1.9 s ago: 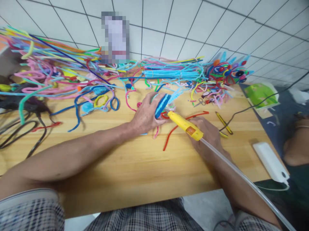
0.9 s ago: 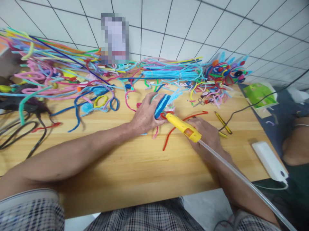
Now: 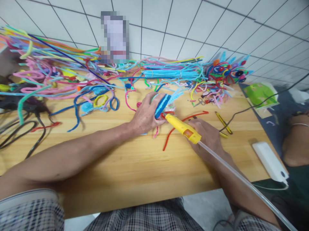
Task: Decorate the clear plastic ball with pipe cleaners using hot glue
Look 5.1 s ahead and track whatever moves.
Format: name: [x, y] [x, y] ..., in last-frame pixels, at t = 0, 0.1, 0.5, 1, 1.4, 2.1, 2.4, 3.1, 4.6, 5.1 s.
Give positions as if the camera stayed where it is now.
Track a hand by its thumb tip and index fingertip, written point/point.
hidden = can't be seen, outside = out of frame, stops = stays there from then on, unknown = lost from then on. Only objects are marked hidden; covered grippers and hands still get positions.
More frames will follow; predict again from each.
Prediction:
yellow hot glue gun: [184, 129] [184, 129] [185, 128] [186, 127] [186, 127] [188, 126] [186, 127] [187, 127] hidden [246, 116]

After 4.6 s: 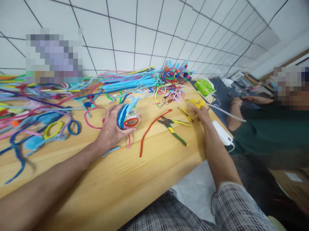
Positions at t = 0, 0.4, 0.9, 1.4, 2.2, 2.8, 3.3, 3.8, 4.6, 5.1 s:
long red pipe cleaner: [151, 125] [151, 125] [154, 127] [157, 115] [147, 106] [147, 106] [147, 106] [146, 106] [144, 103] [143, 102]
left hand: [137, 128]/[125, 104] [137, 128]/[124, 104] [139, 129]/[124, 103] [138, 127]/[126, 104] [138, 128]/[128, 104] [127, 121]/[129, 104] stops

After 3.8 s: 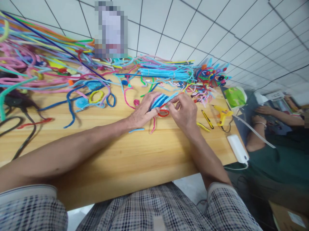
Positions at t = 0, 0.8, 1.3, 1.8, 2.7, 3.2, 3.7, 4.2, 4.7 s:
right hand: [170, 102]/[170, 105] [166, 104]/[166, 105] [164, 111]/[161, 106] [163, 112]/[160, 106] [163, 113]/[160, 106] [165, 112]/[165, 101] stops

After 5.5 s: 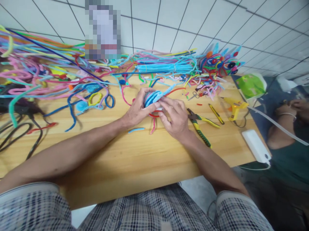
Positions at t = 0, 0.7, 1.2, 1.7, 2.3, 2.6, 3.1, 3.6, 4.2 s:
long red pipe cleaner: [171, 92] [171, 94] [170, 94] [170, 95] [170, 96] [171, 97] [171, 98] [173, 97] [175, 98]
left hand: [159, 105]/[155, 93] [156, 106]/[155, 92] [160, 109]/[158, 93] [157, 105]/[156, 93] [156, 103]/[156, 94] [155, 102]/[156, 97] [155, 102]/[155, 95] [157, 110]/[157, 95] [151, 106]/[158, 94]
right hand: [160, 112]/[156, 101] [160, 112]/[160, 98] [160, 112]/[159, 99] [158, 114]/[157, 99] [155, 116]/[155, 100] [155, 116]/[155, 100] [155, 115]/[155, 99] [158, 114]/[157, 99] [158, 113]/[157, 99]

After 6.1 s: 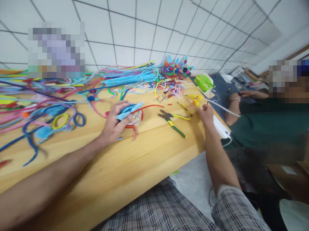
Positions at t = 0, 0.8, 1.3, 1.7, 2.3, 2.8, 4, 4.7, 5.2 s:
yellow hot glue gun: [197, 100] [162, 112] [160, 103] [163, 110] [166, 114] [156, 118] [152, 118] stops
long red pipe cleaner: [150, 106] [147, 106] [145, 104] [148, 112] [153, 119] [141, 115] stops
right hand: [197, 107]/[201, 107] [160, 119]/[161, 115] [159, 111]/[156, 104] [165, 119]/[162, 117] [164, 122]/[163, 119] [157, 123]/[158, 121] stops

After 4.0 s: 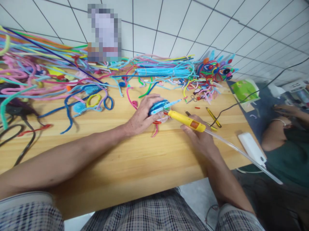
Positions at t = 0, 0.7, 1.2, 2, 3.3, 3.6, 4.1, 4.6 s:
yellow hot glue gun: [187, 121] [188, 122] [188, 122] [188, 122] hidden [235, 108] stops
long red pipe cleaner: [167, 113] [166, 113] [166, 113] [167, 114] [183, 118] [183, 118] [179, 114] [177, 106]

